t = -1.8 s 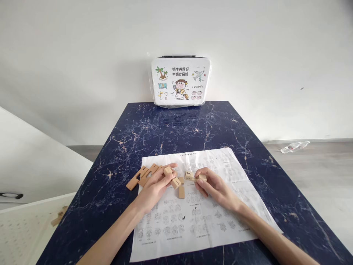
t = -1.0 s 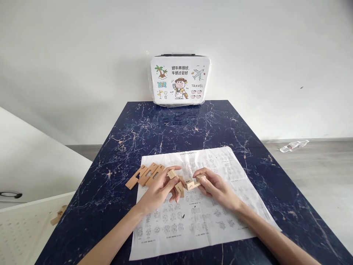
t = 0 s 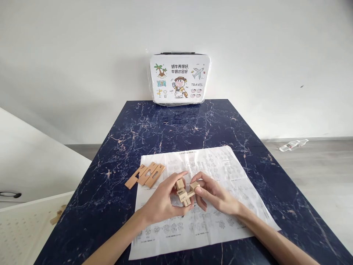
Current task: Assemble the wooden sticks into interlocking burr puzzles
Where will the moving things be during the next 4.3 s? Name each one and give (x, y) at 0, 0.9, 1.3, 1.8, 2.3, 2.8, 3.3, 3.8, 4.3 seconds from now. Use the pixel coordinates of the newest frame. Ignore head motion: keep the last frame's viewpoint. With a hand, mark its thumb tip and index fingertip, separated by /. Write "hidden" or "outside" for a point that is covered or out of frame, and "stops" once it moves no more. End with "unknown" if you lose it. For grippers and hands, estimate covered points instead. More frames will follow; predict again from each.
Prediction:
chunky wooden burr puzzle: (183, 193) (186, 199) (181, 188) (176, 182) (183, 188) stops
notched wooden stick: (192, 190) (184, 194) (181, 185) (175, 178) (182, 182) stops
wooden stick marked 2: (180, 186) (180, 186) (183, 188) (188, 190) (193, 192) (193, 192) (196, 186) (195, 191) (193, 189)
left hand: (194, 207)/(192, 173) (197, 218)/(192, 186) (194, 205)/(184, 178) (187, 192)/(175, 175) (194, 205)/(186, 174) (193, 208)/(187, 176) (192, 203)/(184, 174) (193, 205)/(186, 175) (191, 202)/(186, 174)
right hand: (196, 189)/(193, 189) (189, 190)/(198, 195) (194, 182)/(196, 188) (184, 199)/(178, 185) (200, 199)/(188, 178) (198, 197)/(184, 184) (201, 192)/(188, 180) (200, 201)/(184, 182) (194, 200)/(184, 176)

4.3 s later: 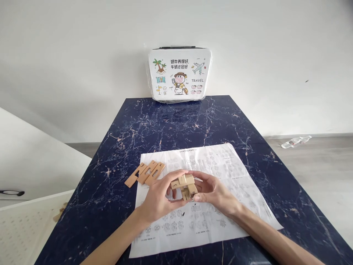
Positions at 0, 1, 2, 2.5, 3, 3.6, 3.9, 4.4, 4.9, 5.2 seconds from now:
left hand: (191, 201)/(186, 173) (188, 197)/(183, 173) (192, 202)/(188, 180) (192, 202)/(186, 187) (192, 206)/(186, 186) (189, 201)/(185, 186) (190, 201)/(186, 186) (193, 202)/(188, 175) (195, 210)/(188, 174) (193, 206)/(188, 173)
right hand: (194, 199)/(184, 174) (192, 189)/(181, 177) (192, 189)/(186, 179) (190, 193)/(189, 179) (190, 197)/(191, 177) (189, 192)/(193, 175) (191, 186)/(191, 176) (189, 190)/(188, 178) (193, 186)/(191, 191) (193, 182)/(195, 202)

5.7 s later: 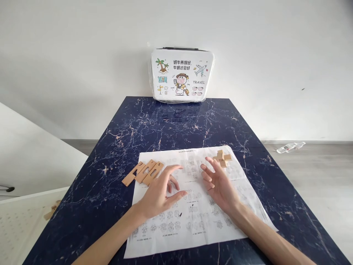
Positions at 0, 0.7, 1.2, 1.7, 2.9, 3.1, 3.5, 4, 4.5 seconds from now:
flat notched wooden slat marked 3: (132, 174) (132, 174) (132, 174) (132, 174) hidden hidden (164, 167) (162, 168) (161, 163)
flat wooden slat with side notch: (145, 172) (145, 172) (145, 172) (145, 172) hidden hidden (172, 176) stops
flat wooden slat with oval slot: (153, 174) (153, 174) (153, 174) (153, 174) (160, 174) (171, 176) (180, 181) (180, 183) (187, 191)
left hand: (188, 194)/(183, 168) (185, 194)/(185, 198) (186, 194)/(185, 198) (186, 194)/(186, 198) (163, 187)/(163, 162) (174, 192)/(174, 165) (167, 172)/(170, 161) (164, 173)/(160, 169) (158, 168)/(157, 172)
right hand: (211, 160)/(206, 163) (190, 181)/(191, 191) (189, 181)/(190, 191) (189, 181)/(190, 191) (189, 180)/(190, 190) (190, 179)/(189, 189) (189, 185)/(187, 175) (183, 194)/(177, 183) (184, 192)/(190, 194)

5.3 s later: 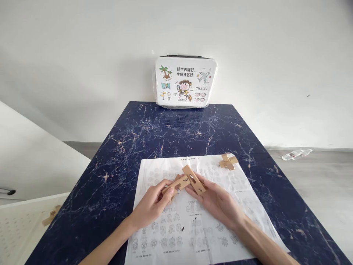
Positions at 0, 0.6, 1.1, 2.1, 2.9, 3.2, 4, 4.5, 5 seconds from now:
flat notched wooden slat marked 3: (176, 185) (176, 189) (175, 192) (180, 198) (181, 189) (181, 189) (186, 192) stops
flat wooden slat with oval slot: (194, 180) (190, 184) (189, 187) (186, 198) (189, 187) (189, 187) (183, 191) (183, 191) (180, 193)
left hand: (177, 189)/(179, 196) (175, 189)/(175, 200) (176, 192)/(176, 203) (177, 197)/(183, 202) (175, 191)/(179, 198) (175, 192)/(177, 199) (179, 193)/(187, 194) (179, 192)/(186, 194) (179, 192)/(184, 199)
right hand: (204, 180)/(190, 172) (197, 193)/(188, 174) (192, 203)/(187, 177) (185, 218)/(184, 180) (191, 200)/(190, 206) (192, 197)/(184, 195) (186, 204)/(191, 220) (185, 204)/(192, 221) (185, 209)/(180, 210)

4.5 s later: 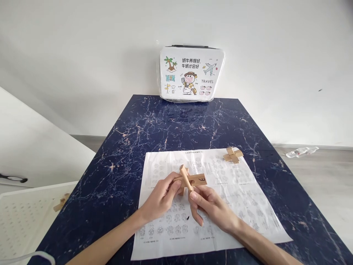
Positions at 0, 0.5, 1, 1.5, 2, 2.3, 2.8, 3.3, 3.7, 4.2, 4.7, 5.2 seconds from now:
flat notched wooden slat marked 3: (191, 180) (191, 179) (192, 177) (192, 178) (175, 160) (177, 161) (177, 162) (181, 166) (181, 167) (190, 181) (193, 180) (229, 154)
flat wooden slat with side notch: (180, 185) (180, 185) (180, 185) (180, 185) (180, 185) (180, 185) (185, 184) (194, 180) (195, 183) (191, 193) (192, 190) (226, 154)
flat wooden slat with oval slot: (187, 179) (184, 181) (185, 180) (186, 180) (171, 165) (173, 166) (174, 166) (177, 172) (178, 172) (188, 186) (192, 185) (228, 155)
left hand: (183, 181)/(190, 184) (183, 181)/(188, 189) (183, 179)/(189, 186) (183, 180)/(191, 185) (166, 166)/(169, 175) (169, 166)/(172, 176) (170, 167)/(173, 177) (179, 175)/(184, 178) (181, 178)/(182, 182) (184, 191)/(183, 205) (186, 194)/(186, 204) (186, 194)/(190, 198)
right hand: (189, 193)/(195, 208) (188, 196)/(183, 198) (187, 197)/(179, 193) (187, 197)/(178, 193) (186, 197)/(180, 183) (184, 198)/(182, 183) (185, 195)/(186, 171) (200, 196)/(193, 170) (192, 201)/(193, 169) (188, 206)/(186, 175) (191, 205)/(193, 170) (229, 158)/(209, 157)

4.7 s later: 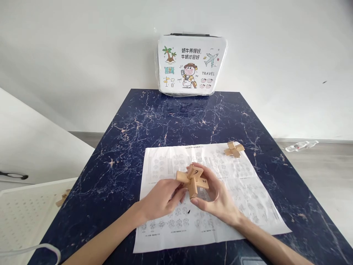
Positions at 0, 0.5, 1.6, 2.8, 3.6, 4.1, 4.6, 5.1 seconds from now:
flat notched wooden slat marked 3: (193, 175) (231, 148) stops
flat wooden slat with side notch: (193, 185) (229, 147) stops
flat wooden slat with oval slot: (192, 180) (229, 150) stops
right hand: (192, 199)/(193, 165) (230, 152)/(209, 152) (189, 186)/(187, 188) stops

